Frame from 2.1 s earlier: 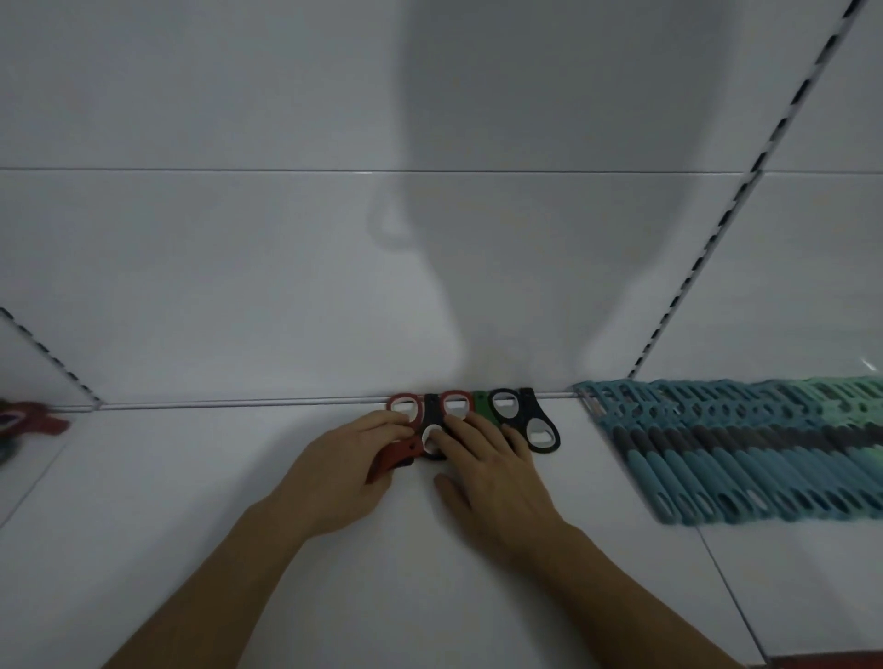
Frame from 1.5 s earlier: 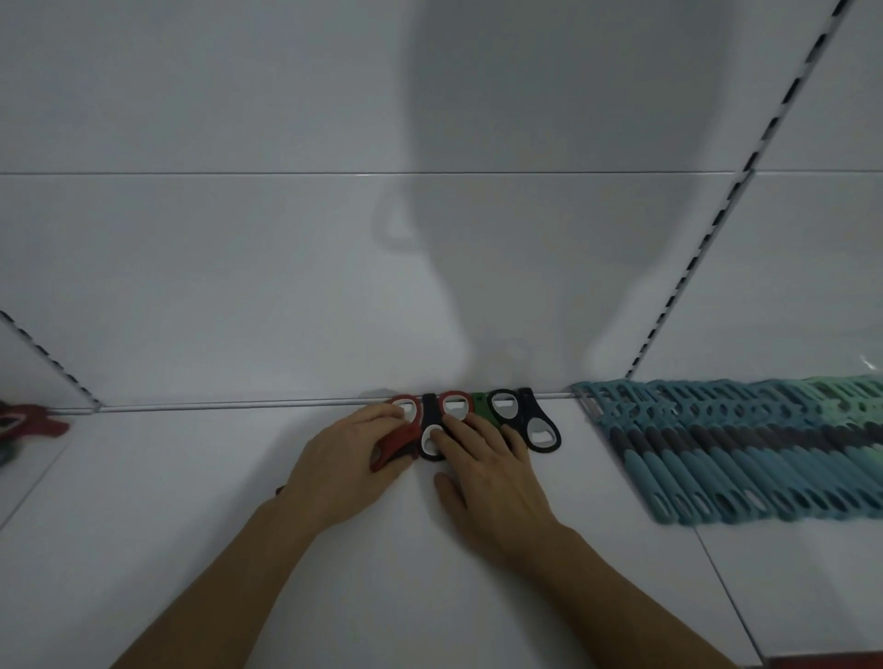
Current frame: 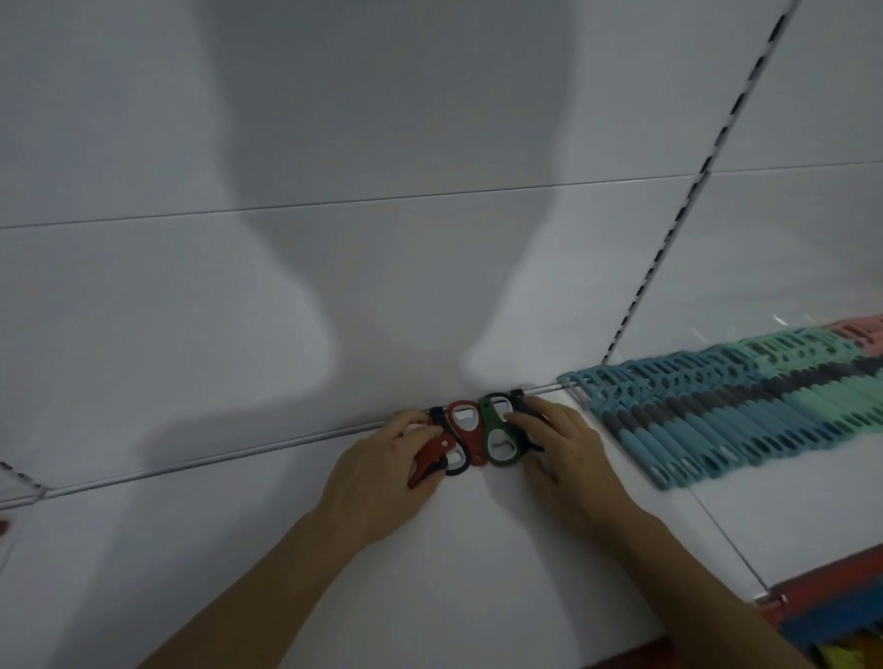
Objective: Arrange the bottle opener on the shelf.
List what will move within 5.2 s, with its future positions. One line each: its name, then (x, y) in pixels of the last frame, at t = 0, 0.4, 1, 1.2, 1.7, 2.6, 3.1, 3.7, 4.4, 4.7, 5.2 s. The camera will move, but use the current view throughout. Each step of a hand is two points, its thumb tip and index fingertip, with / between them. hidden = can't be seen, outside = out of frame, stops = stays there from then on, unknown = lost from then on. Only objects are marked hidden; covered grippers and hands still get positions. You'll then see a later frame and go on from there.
bunch of red and black bottle openers: (429, 458) (489, 477) (436, 403) (401, 418) (304, 453) (270, 432) (315, 469) (363, 465) (376, 475) (377, 473) (359, 465)
red bottle opener: hidden hidden hidden hidden (376, 421) (368, 425) (381, 344) (386, 452) (399, 451) stops
left hand: (445, 467)/(443, 426) (501, 486)/(508, 448) (463, 386)/(464, 383) (400, 378)/(416, 357) (304, 425)/(318, 408) (303, 421)/(286, 389) (337, 432)/(346, 432) (394, 476)/(375, 444) (397, 480)/(396, 436) (393, 480)/(394, 436) (386, 428)/(401, 407)
right hand: (532, 454)/(512, 413) (529, 443)/(514, 409) (515, 433)/(510, 405) (429, 451)/(448, 437) (376, 430)/(385, 436) (364, 411)/(350, 421) (393, 350)/(384, 347) (446, 452)/(426, 431) (529, 449)/(520, 413) (534, 452)/(519, 409) (398, 445)/(401, 422)

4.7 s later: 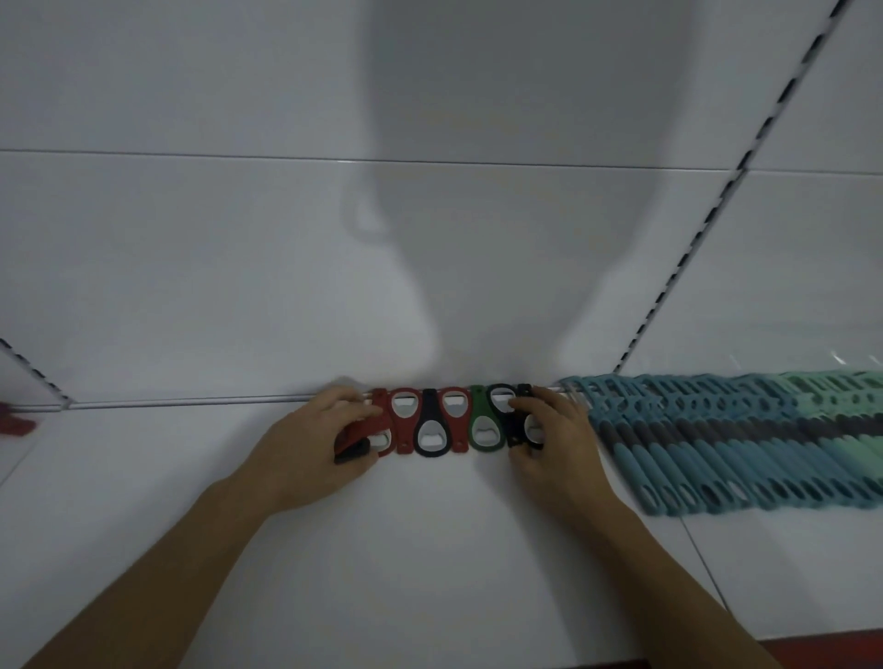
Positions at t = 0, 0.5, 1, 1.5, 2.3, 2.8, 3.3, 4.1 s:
bunch of red and black bottle openers: (356, 440) (330, 425) (280, 403) (338, 435) (316, 391) (225, 372) (298, 454) (294, 420)
black bottle opener: hidden (366, 417) (332, 421) (339, 410) (345, 413) stops
left hand: (370, 449)/(379, 407) (361, 394)/(382, 377) (304, 408)/(292, 410) (353, 440)/(344, 415) (332, 395)/(340, 387) (251, 374)/(262, 359) (317, 472)/(316, 425) (292, 446)/(315, 397)
right hand: (519, 448)/(512, 402) (369, 412)/(377, 390) (347, 432)/(328, 422) (489, 420)/(507, 390) (444, 406)/(453, 381) (326, 419)/(338, 415) (362, 409)/(370, 426) (359, 423)/(369, 397)

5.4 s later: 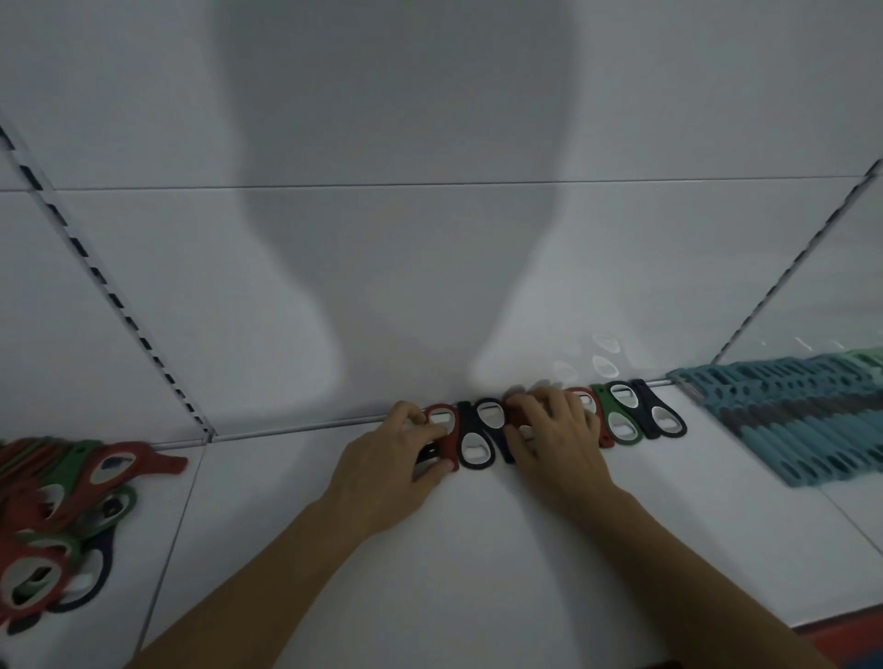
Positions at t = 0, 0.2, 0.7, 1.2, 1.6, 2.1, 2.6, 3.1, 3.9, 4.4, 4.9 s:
left hand: (452, 459)/(447, 423) (460, 456)/(448, 427) (437, 456)/(444, 382) (407, 482)/(416, 448) (427, 476)/(416, 455) (423, 473)/(432, 444) (427, 470)/(422, 436) (373, 476)/(365, 432) outside outside outside
right hand: (508, 426)/(513, 401) (508, 424)/(512, 402) (436, 441)/(426, 432) (435, 397)/(429, 380) (501, 443)/(499, 421) (491, 442)/(493, 419) (493, 472)/(479, 441) (453, 465)/(448, 431) outside outside outside

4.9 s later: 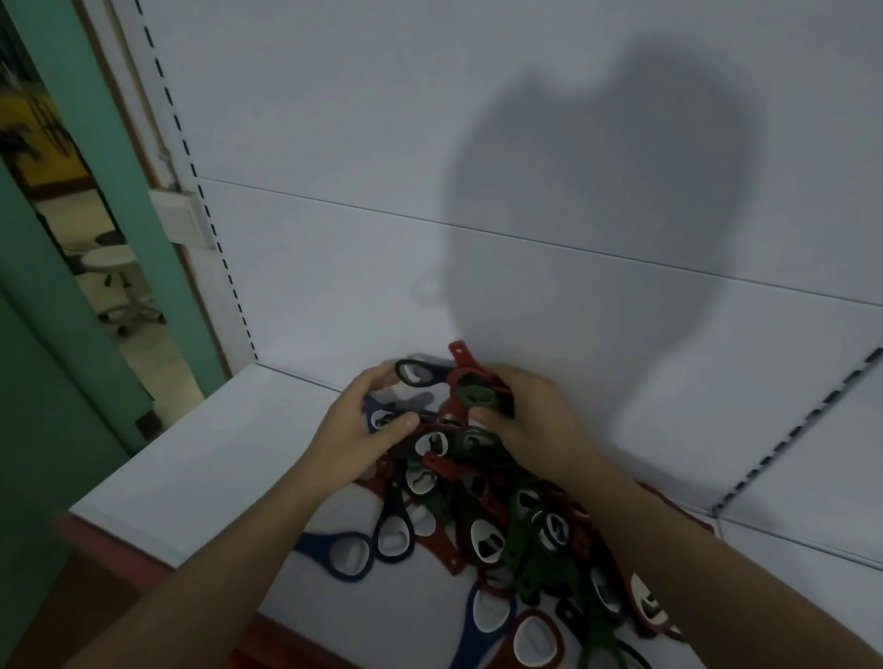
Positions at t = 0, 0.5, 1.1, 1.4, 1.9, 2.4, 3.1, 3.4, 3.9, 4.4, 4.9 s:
bunch of green, red and black bottle openers: (466, 393) (460, 394) (510, 353) (561, 377) (807, 526) outside outside outside outside (880, 591) outside
green bottle opener: hidden hidden hidden hidden (870, 523) outside outside stops
left hand: (412, 414)/(401, 366) (422, 351)/(428, 336) (442, 336)/(454, 337) (576, 359)/(587, 362) (871, 566)/(878, 535) outside outside outside outside outside outside
right hand: (472, 405)/(470, 379) (461, 409)/(457, 391) (507, 347)/(500, 349) (560, 363)/(549, 372) (845, 514)/(860, 520) outside outside outside outside outside outside

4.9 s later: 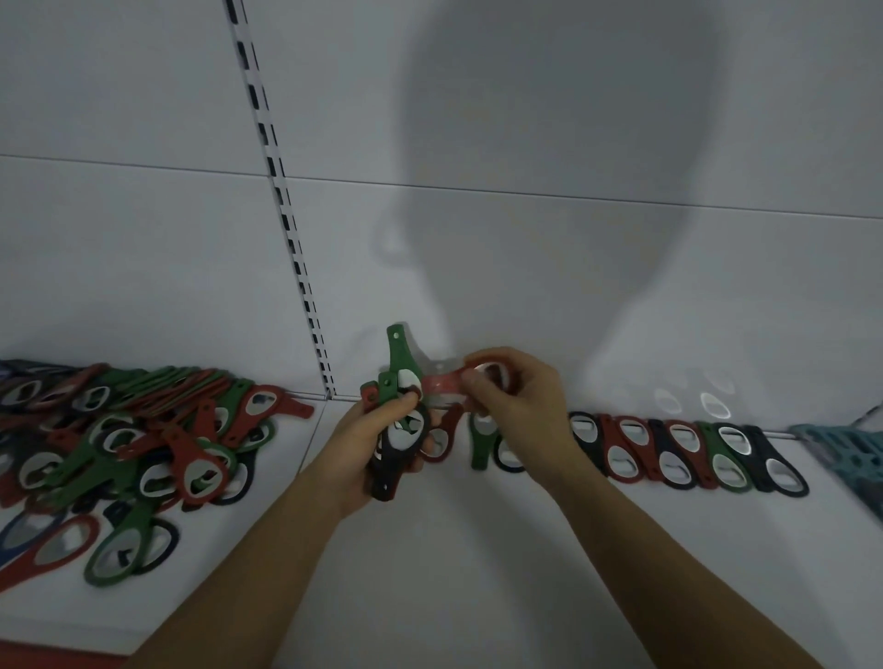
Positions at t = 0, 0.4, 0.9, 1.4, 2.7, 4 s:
bunch of green, red and black bottle openers: (396, 421) (443, 480) (447, 456) (450, 467) (444, 425) (364, 420)
red bottle opener: (441, 435) hidden hidden hidden (466, 437) (441, 420)
red bottle opener: (469, 379) (482, 415) (467, 420) (464, 434) hidden (421, 418)
left hand: (423, 397)/(431, 399) (478, 444)/(485, 447) (476, 396)/(488, 416) (482, 445)/(499, 429) (459, 439)/(453, 431) (379, 393)/(385, 382)
right hand: (466, 376)/(465, 364) (477, 390)/(467, 385) (467, 389)/(463, 387) (473, 374)/(468, 385) (497, 456)/(492, 428) (416, 462)/(417, 447)

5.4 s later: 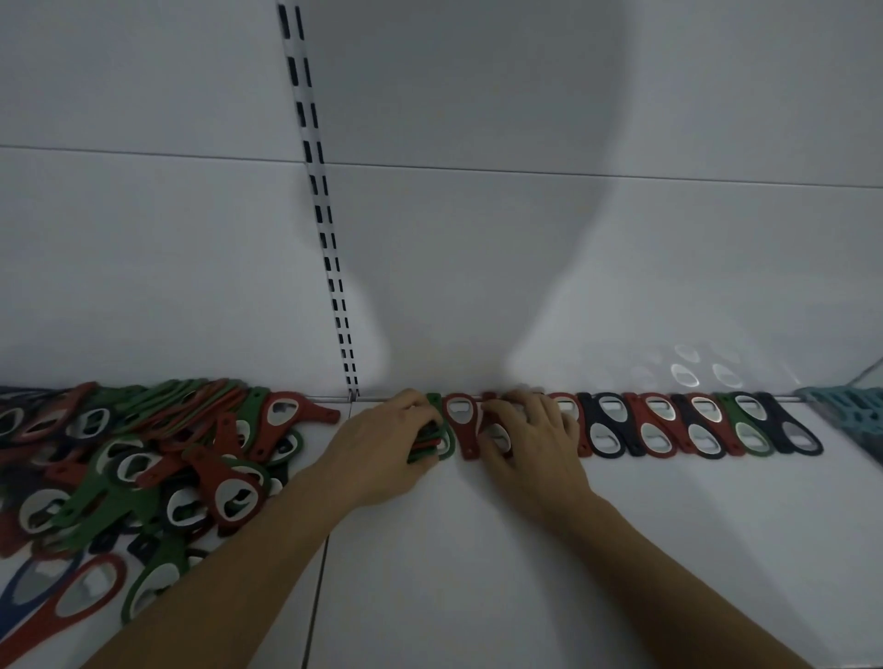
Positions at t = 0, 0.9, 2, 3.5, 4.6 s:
bunch of green, red and black bottle openers: (425, 440) (376, 406) (398, 439) (295, 461) (380, 523)
black bottle opener: hidden (394, 437) (410, 418) (413, 429) (413, 429)
green bottle opener: hidden hidden hidden (451, 490) (409, 524)
red bottle opener: hidden hidden hidden (356, 475) (456, 510)
left hand: (442, 447)/(441, 416) (395, 349)/(400, 381) (424, 455)/(408, 411) (339, 450)/(330, 437) (416, 592)/(421, 498)
right hand: (485, 436)/(487, 410) (406, 408)/(406, 393) (461, 428)/(456, 415) (470, 467)/(461, 458) (473, 521)/(454, 521)

